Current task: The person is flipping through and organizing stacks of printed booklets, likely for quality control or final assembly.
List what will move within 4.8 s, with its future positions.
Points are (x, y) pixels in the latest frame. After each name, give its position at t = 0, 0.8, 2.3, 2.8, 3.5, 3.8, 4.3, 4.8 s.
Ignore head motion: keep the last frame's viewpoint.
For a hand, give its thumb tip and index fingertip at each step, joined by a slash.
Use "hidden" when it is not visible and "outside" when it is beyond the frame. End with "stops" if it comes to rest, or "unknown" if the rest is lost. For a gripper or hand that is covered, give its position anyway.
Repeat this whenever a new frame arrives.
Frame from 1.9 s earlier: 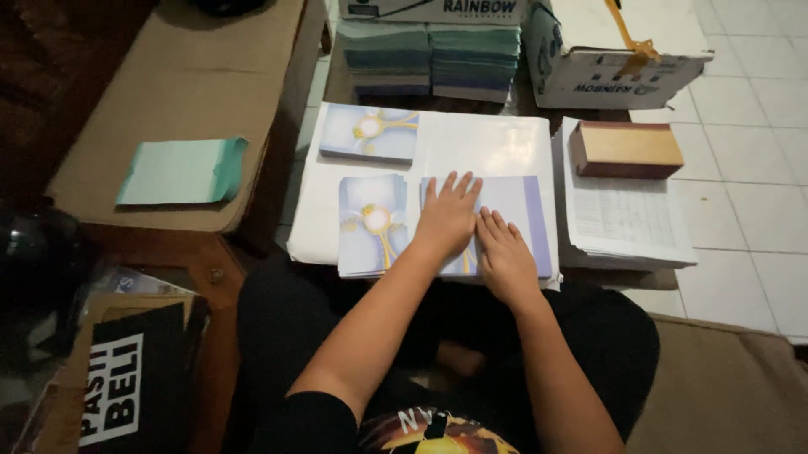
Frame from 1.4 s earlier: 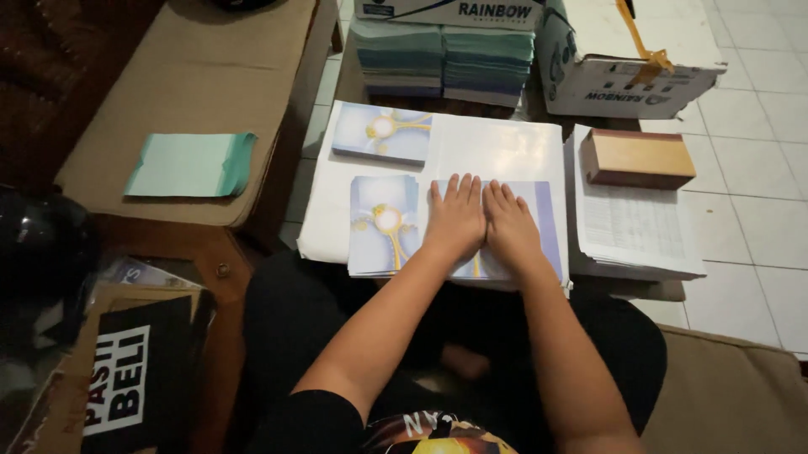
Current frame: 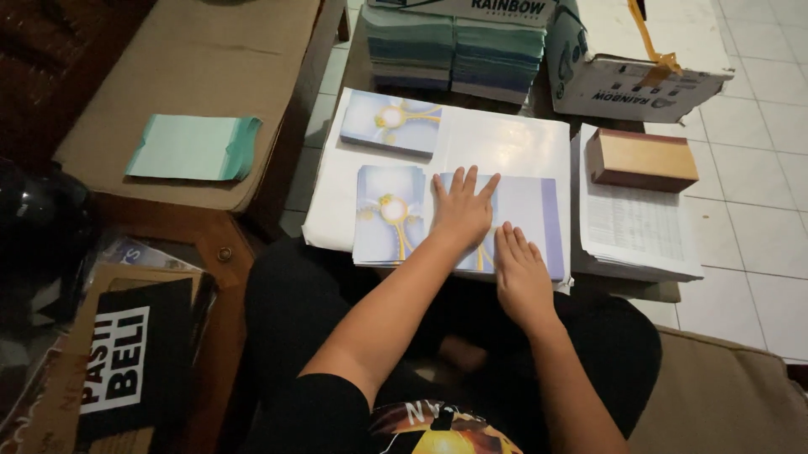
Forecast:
blue and gold printed booklet: (465, 224) (462, 228) (391, 214) stops
blue and gold printed booklet: hidden (515, 227) (504, 223) (496, 216) (495, 215) (497, 217) (474, 215) (464, 223)
left hand: (488, 201)/(496, 179) (470, 285)/(500, 239) (503, 227)/(500, 199) (507, 208)/(504, 206) (499, 198)/(502, 201) (492, 198)/(498, 203) (478, 196)/(462, 161) (487, 198)/(494, 176)
right hand: (504, 265)/(498, 231) (529, 222)/(526, 190) (554, 231)/(567, 220) (545, 223)/(520, 219) (513, 230)/(510, 212) (515, 229)/(514, 208) (491, 242)/(491, 211) (493, 270)/(488, 236)

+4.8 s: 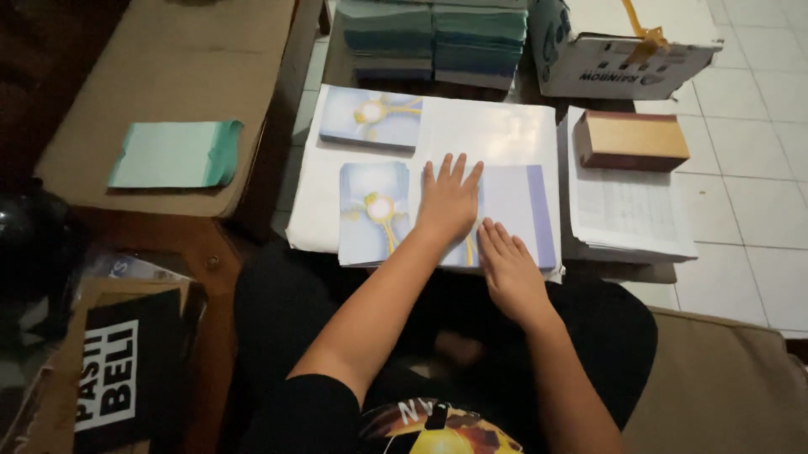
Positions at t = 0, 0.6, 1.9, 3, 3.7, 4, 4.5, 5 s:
blue and gold printed booklet: (452, 217) (455, 219) (456, 221) (372, 210) stops
blue and gold printed booklet: hidden hidden (506, 204) (506, 204) (510, 208) (491, 212) (484, 208) (465, 207)
left hand: (474, 190)/(480, 167) (473, 194)/(468, 165) (490, 251)/(494, 213) (469, 231)/(473, 195) (498, 224)/(486, 193) (476, 200)/(488, 192) (473, 208)/(484, 205) (455, 186)/(432, 151)
right hand: (483, 263)/(477, 229) (485, 216)/(481, 184) (511, 223)/(496, 209) (499, 229)/(496, 206) (548, 214)/(555, 199) (513, 223)/(499, 209) (542, 217)/(554, 184) (487, 232)/(482, 201)

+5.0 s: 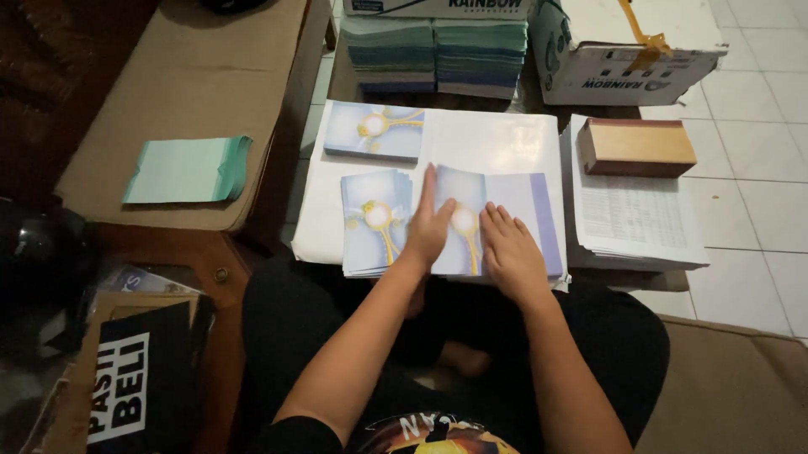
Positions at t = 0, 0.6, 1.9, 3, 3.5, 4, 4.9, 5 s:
blue and gold printed booklet: (460, 222) (450, 227) (452, 230) (451, 231) (453, 229) (457, 227) (366, 235) (366, 235)
left hand: (452, 199)/(429, 165) (466, 210)/(474, 177) (474, 205)/(474, 179) (475, 206)/(481, 182) (474, 209)/(478, 186) (468, 279)/(491, 260) (458, 261)/(459, 234) (480, 253)/(474, 219)
right hand: (486, 243)/(481, 213) (494, 264)/(482, 226) (485, 228)/(483, 196) (487, 251)/(479, 214) (488, 224)/(479, 193) (505, 216)/(492, 185) (544, 238)/(554, 224) (539, 244)/(554, 232)

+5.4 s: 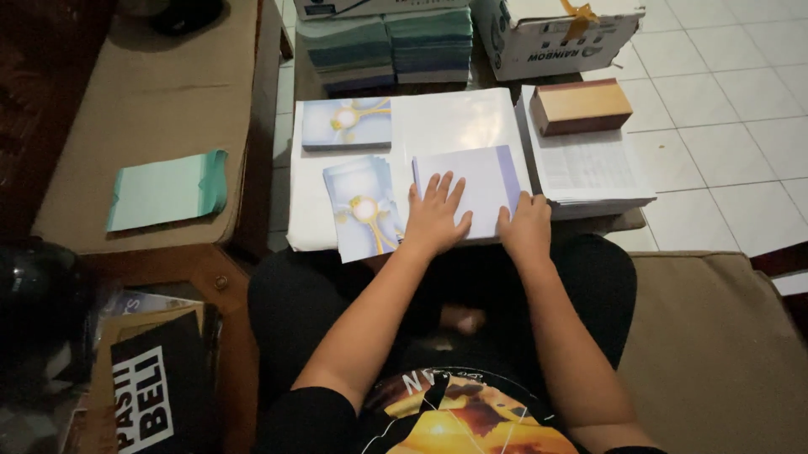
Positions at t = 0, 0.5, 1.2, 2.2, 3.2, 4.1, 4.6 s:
blue and gold printed booklet: (470, 194) (462, 189) (428, 199) (431, 199) (433, 202) (429, 198) (452, 207)
left hand: (471, 213)/(463, 183) (462, 212)/(460, 182) (443, 200)/(436, 165) (447, 168)/(444, 148) (458, 210)/(463, 184) (419, 224)/(426, 203) (420, 207)/(414, 195)
right hand: (505, 210)/(523, 197) (504, 190)/(481, 183) (470, 221)/(460, 199) (466, 234)/(453, 203) (469, 216)/(460, 190) (470, 216)/(462, 190) (484, 210)/(482, 197)

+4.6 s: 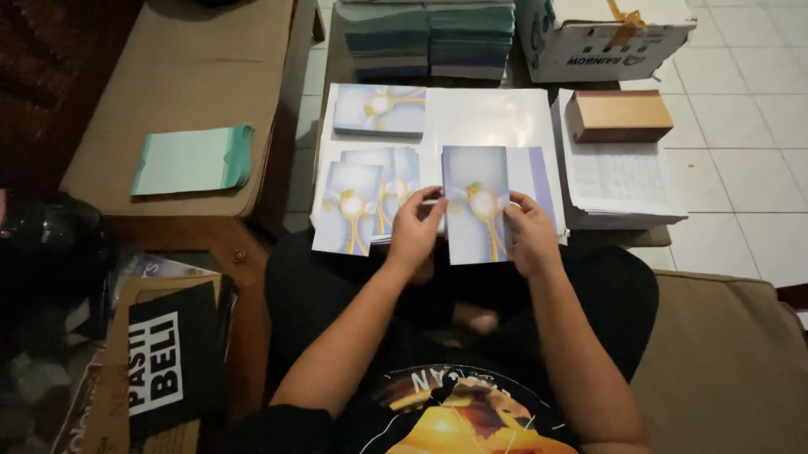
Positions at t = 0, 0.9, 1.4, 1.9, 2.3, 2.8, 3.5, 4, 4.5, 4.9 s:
blue and gold printed booklet: (477, 204) (469, 209) (459, 215) (458, 154) (419, 178) (421, 202) (453, 187) (452, 184) (386, 195) (380, 195)
blue and gold printed booklet: hidden hidden (422, 195) (348, 193) (337, 205) (337, 205) (337, 205) (337, 205) (347, 205) hidden
left hand: (446, 201)/(441, 188) (437, 215)/(432, 206) (411, 199)/(407, 199) (322, 196)/(317, 195) (373, 197)/(368, 194) (386, 204)/(387, 191) (403, 248)/(412, 221) (390, 236)/(372, 207) (367, 200)/(348, 197) (384, 192)/(357, 179)
right hand: (509, 211)/(507, 198) (490, 210)/(484, 197) (479, 218)/(474, 207) (476, 163)/(480, 148) (437, 179)/(439, 170) (430, 202)/(433, 191) (470, 191)/(470, 180) (473, 186)/(487, 169) (406, 183)/(416, 165) (388, 194)/(401, 172)

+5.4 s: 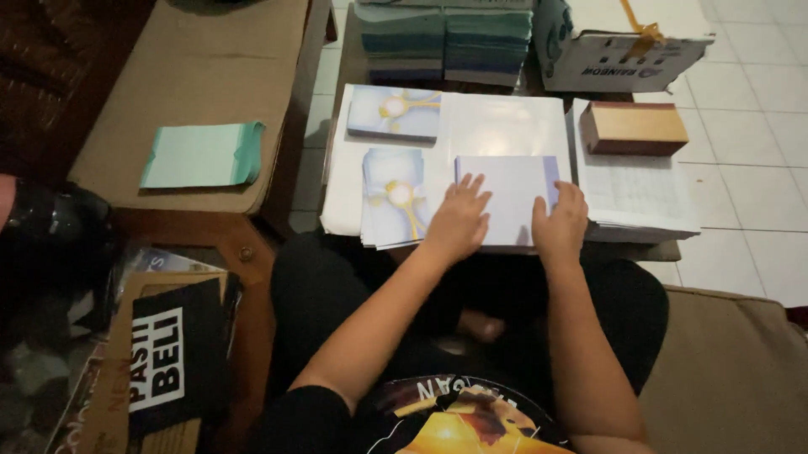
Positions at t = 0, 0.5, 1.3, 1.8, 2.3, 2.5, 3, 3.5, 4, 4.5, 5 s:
blue and gold printed booklet: (509, 202) (520, 201) (519, 197) (499, 191) (485, 195) (481, 198) (479, 195) (485, 198) (487, 195) (487, 198) (491, 203)
left hand: (487, 218)/(491, 193) (510, 222)/(504, 190) (504, 217)/(502, 189) (514, 241)/(499, 185) (446, 177)/(444, 158) (489, 199)/(489, 176) (491, 201)/(485, 176) (499, 177)/(502, 157) (500, 175)/(504, 154) (499, 177)/(500, 158) (484, 251)/(511, 227)
right hand: (541, 197)/(556, 183) (547, 214)/(565, 208) (548, 200)/(546, 187) (508, 213)/(501, 199) (507, 222)/(500, 204) (507, 222)/(498, 203) (508, 186)/(492, 154) (508, 233)/(502, 199) (509, 240)/(507, 205) (503, 189)/(501, 165) (526, 187)/(518, 163)

